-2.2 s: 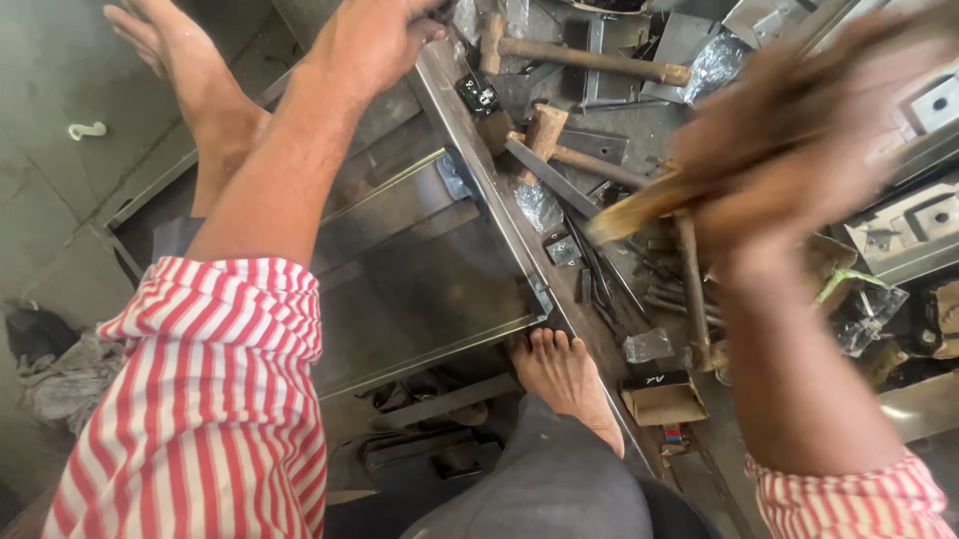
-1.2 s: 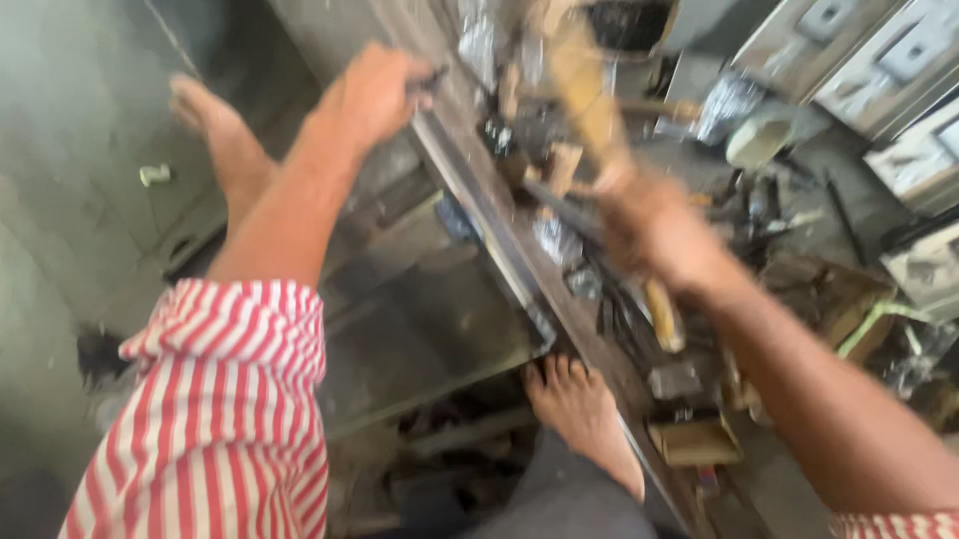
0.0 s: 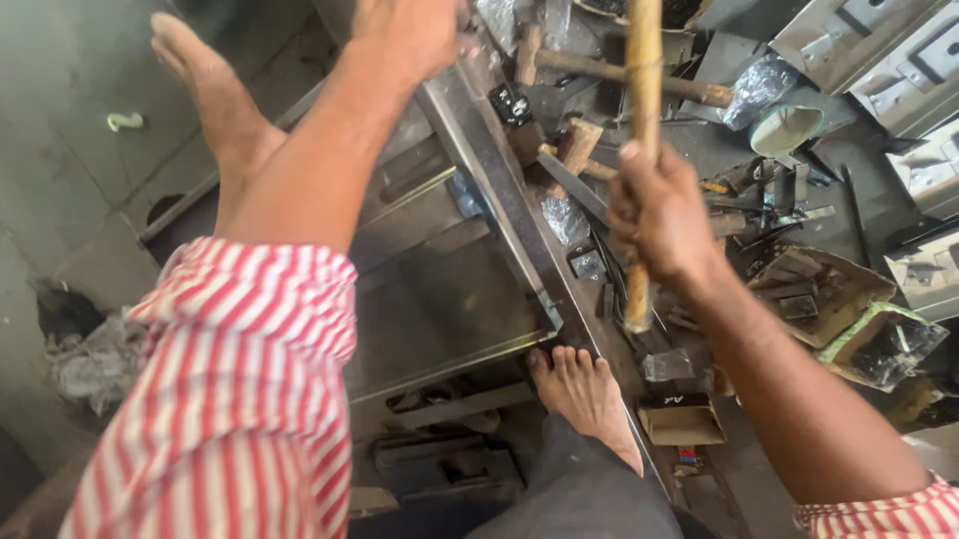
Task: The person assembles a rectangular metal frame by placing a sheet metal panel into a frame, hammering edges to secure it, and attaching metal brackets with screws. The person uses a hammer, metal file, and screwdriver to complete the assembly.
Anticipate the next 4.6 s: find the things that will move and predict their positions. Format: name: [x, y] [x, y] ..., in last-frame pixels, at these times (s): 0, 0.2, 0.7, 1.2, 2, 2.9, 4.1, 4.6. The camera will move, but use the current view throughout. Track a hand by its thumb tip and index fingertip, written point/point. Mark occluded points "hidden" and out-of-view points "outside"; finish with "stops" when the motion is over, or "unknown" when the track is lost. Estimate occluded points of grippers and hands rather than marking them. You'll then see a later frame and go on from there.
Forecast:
hammer with yellow wooden handle: [644, 105] [692, 90] [704, 61] [634, 225] [529, 160] [594, 216] hidden hidden
thin metal punch: hidden hidden hidden outside [361, 118] hidden hidden [536, 252]
flat rectangular steel block: [404, 123] [404, 123] [404, 123] [404, 123] [404, 123] [397, 122] [670, 148] [696, 206]
left hand: [477, 58]/[457, 28] [479, 58]/[460, 28] [479, 30]/[473, 24] outside [406, 166]/[356, 125] [404, 164]/[362, 115] [567, 206]/[515, 173] [542, 261]/[538, 235]
right hand: [632, 161]/[634, 190] [647, 135]/[639, 175] [688, 70]/[682, 115] [644, 277]/[664, 267] [517, 215]/[531, 144] [589, 247]/[600, 199] [625, 222]/[651, 179] [650, 262]/[661, 248]

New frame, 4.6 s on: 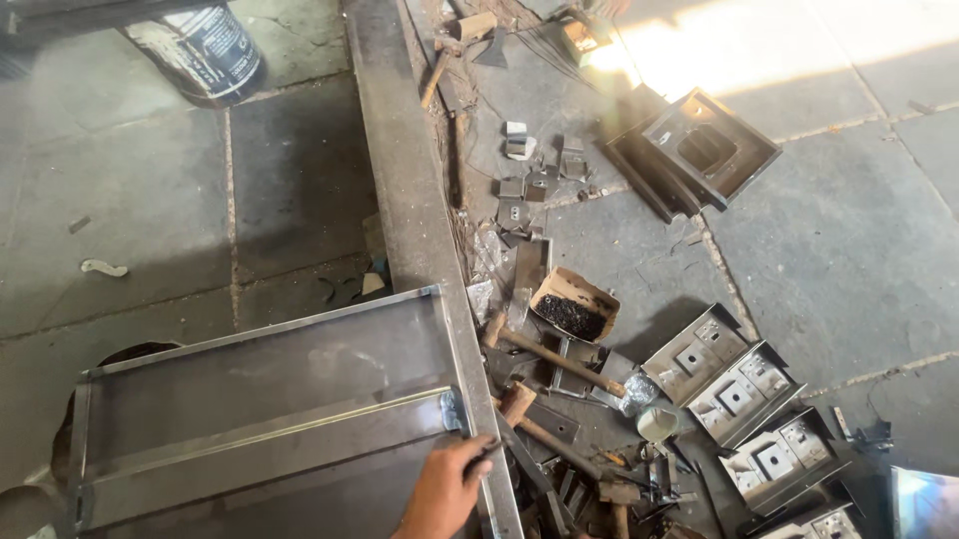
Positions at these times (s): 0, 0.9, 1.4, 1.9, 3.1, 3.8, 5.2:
sheet metal panel: [270, 449] [270, 449] [270, 449] [270, 449] [160, 429] [309, 381] [258, 349]
thin metal punch: [484, 454] [456, 314] [445, 315] [455, 320] [460, 420] [565, 501] hidden
flat rectangular steel block: [571, 439] [585, 500] stops
left hand: [489, 462]/[487, 440] [392, 313]/[383, 318] [390, 311]/[383, 317] [396, 321]/[390, 326] outside [319, 504]/[348, 462] [357, 483]/[362, 412]
right hand: [551, 485]/[559, 474] [470, 316]/[471, 315] [453, 311]/[465, 318] [452, 325]/[465, 329] [468, 422]/[475, 422] [571, 513]/[578, 513] [554, 441]/[562, 431]

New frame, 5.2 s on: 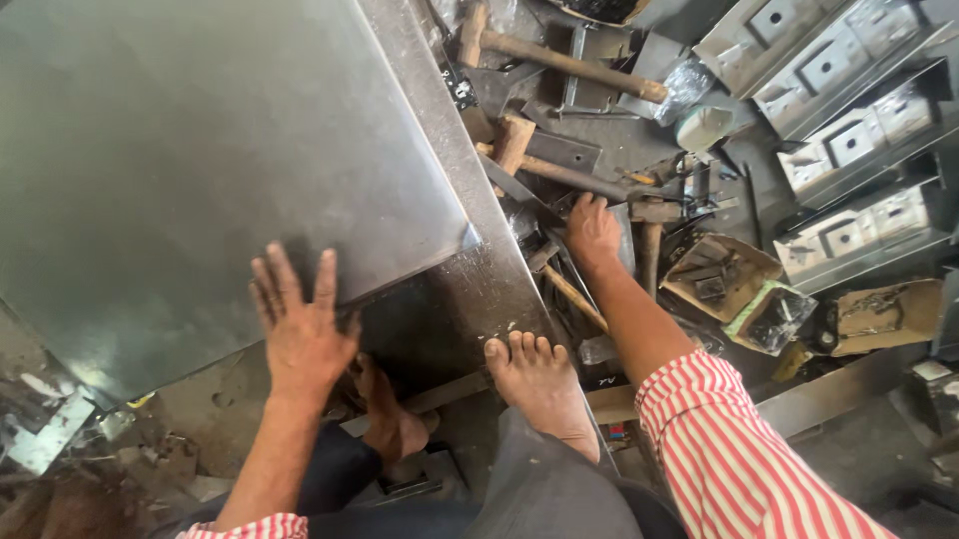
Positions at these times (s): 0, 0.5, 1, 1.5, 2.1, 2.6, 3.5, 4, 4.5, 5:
sheet metal panel: [210, 165] [210, 165] [210, 165] [210, 165] [210, 165] [207, 236] [193, 250] [188, 267] [182, 287] [172, 241]
wooden mallet: [547, 165] [547, 165] [547, 165] [547, 165] [519, 209] [375, 136] [399, 242] [386, 347] [444, 274] [524, 154]
small dark metal strip: hidden [578, 213] [498, 227] [480, 239] [480, 239] [480, 239] hidden hidden hidden hidden
left hand: [354, 317]/[328, 252] [393, 280]/[409, 224] [380, 273]/[398, 212] [386, 281]/[397, 211] [257, 130]/[186, 95] [241, 140]/[184, 110] [254, 123]/[224, 123] unknown
right hand: [575, 219]/[585, 206] [576, 214]/[587, 194] [526, 236]/[525, 212] [541, 189]/[549, 165] [560, 237]/[585, 226] [501, 179]/[493, 171] [513, 204]/[516, 203] [554, 286]/[557, 283] [531, 283]/[547, 268] [554, 214]/[576, 198]

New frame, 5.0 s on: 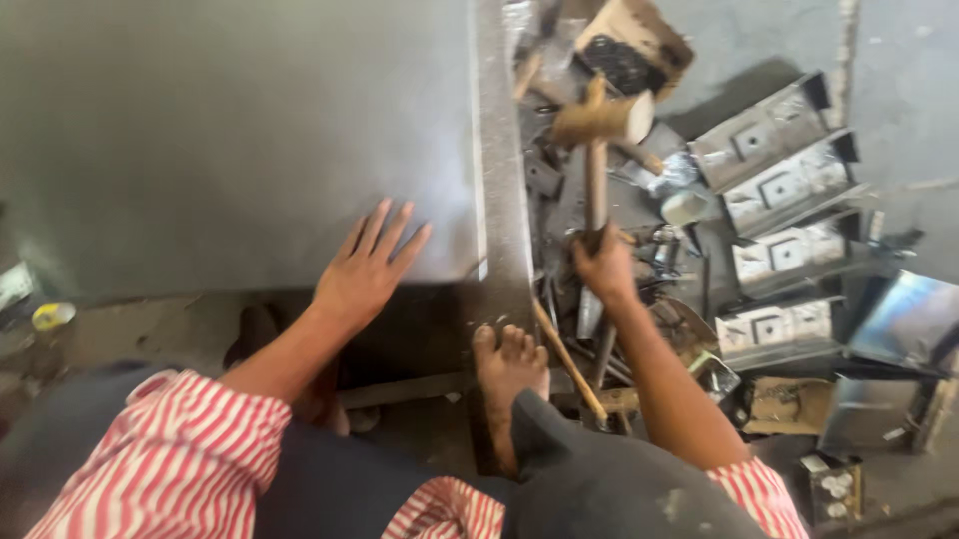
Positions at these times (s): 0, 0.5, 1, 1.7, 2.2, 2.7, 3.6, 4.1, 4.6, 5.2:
sheet metal panel: [247, 127] [302, 109] [295, 127] [273, 114] [265, 110] [253, 117] [278, 148] [264, 137] [272, 149] [277, 129]
wooden mallet: [598, 162] [579, 245] stops
long flat metal file: hidden hidden [657, 164] [545, 9] [577, 103] outside [543, 35] [585, 115] [556, 53] [570, 45]
left hand: [394, 261]/[431, 218] [423, 20]/outside outside outside outside outside outside/[416, 2] outside/[410, 5] outside/[414, 8] outside
right hand: [574, 247]/[595, 241] [579, 255]/[593, 252] [630, 234]/[633, 235] [583, 113]/[592, 68] [603, 141]/[601, 99] [606, 70]/[615, 36] [579, 65]/[581, 66] [607, 106]/[587, 113] [588, 88]/[559, 117] [603, 106]/[587, 149]

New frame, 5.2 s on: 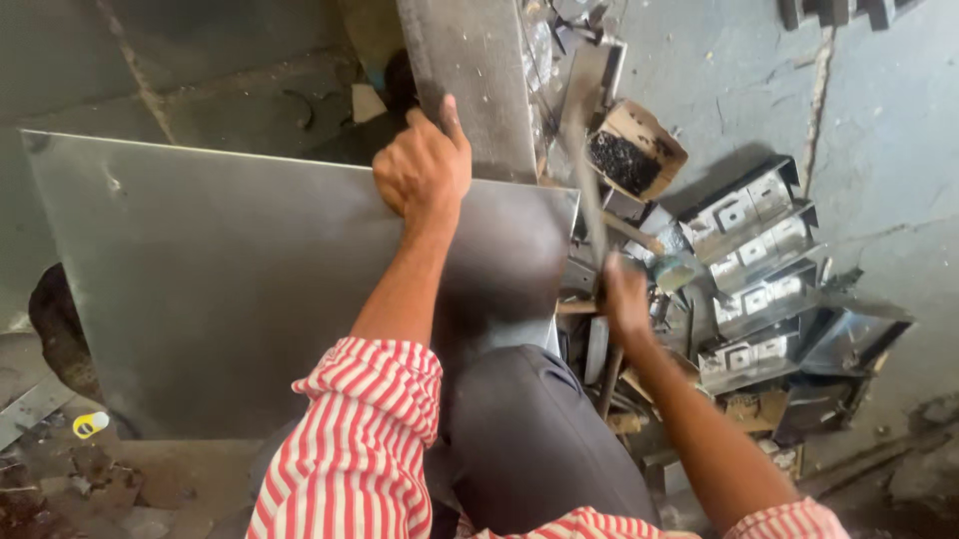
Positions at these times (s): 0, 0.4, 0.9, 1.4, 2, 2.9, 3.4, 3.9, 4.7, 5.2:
sheet metal panel: [307, 292] [296, 280] [260, 282] [334, 249] [305, 203] [322, 264] [316, 272] [326, 310] [311, 299] [316, 300]
long flat metal file: [586, 187] [558, 242] [635, 110] [624, 313] [654, 264] [633, 218] [619, 281] [642, 188] [632, 243] [627, 261]
left hand: [450, 99]/[428, 138] [446, 91]/[422, 132] [405, 61]/[368, 58] [273, 383]/[276, 414] [461, 316]/[453, 321] [548, 321]/[546, 246] [547, 317]/[536, 250] [551, 343]/[549, 270] [540, 331]/[539, 260] [539, 326]/[538, 255]
right hand: [614, 236]/[597, 267] [580, 256]/[579, 259] [631, 197]/[615, 236] [627, 370]/[609, 386] [642, 354]/[640, 347] [631, 315]/[648, 279] [624, 330]/[638, 292] [629, 307]/[651, 275] [662, 260]/[676, 305] [669, 276]/[680, 324]

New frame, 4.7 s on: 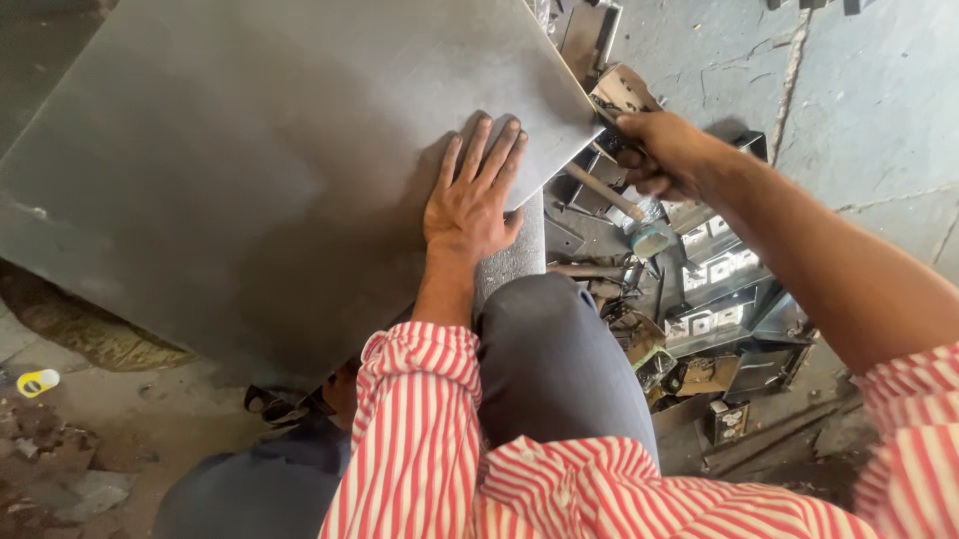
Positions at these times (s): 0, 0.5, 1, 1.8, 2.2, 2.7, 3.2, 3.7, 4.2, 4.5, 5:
sheet metal panel: [292, 157] [297, 159] [286, 143] [299, 132] [297, 116] [290, 127] [280, 125] [303, 130] [296, 134] [316, 136] [356, 78]
long flat metal file: [607, 117] [600, 125] [592, 119] [596, 96] [586, 133] [596, 89] [590, 93] [608, 69] [610, 188] hidden hidden
left hand: [515, 214]/[518, 135] [515, 210]/[517, 129] [511, 203]/[511, 122] [518, 182]/[511, 123] [512, 170]/[509, 115] [509, 172]/[508, 122] [498, 165]/[497, 117] [501, 155]/[501, 106] [477, 222]/[481, 187] [297, 273]/[304, 297] [105, 79]/[85, 54]
right hand: [633, 135]/[643, 177] [638, 140]/[645, 184] [612, 173]/[611, 148] [605, 138]/[593, 169] [600, 127]/[579, 167] [626, 111]/[614, 136] [575, 163]/[551, 191] [591, 114]/[581, 140] [622, 202]/[635, 172] [564, 165]/[541, 121] [577, 149]/[588, 123]

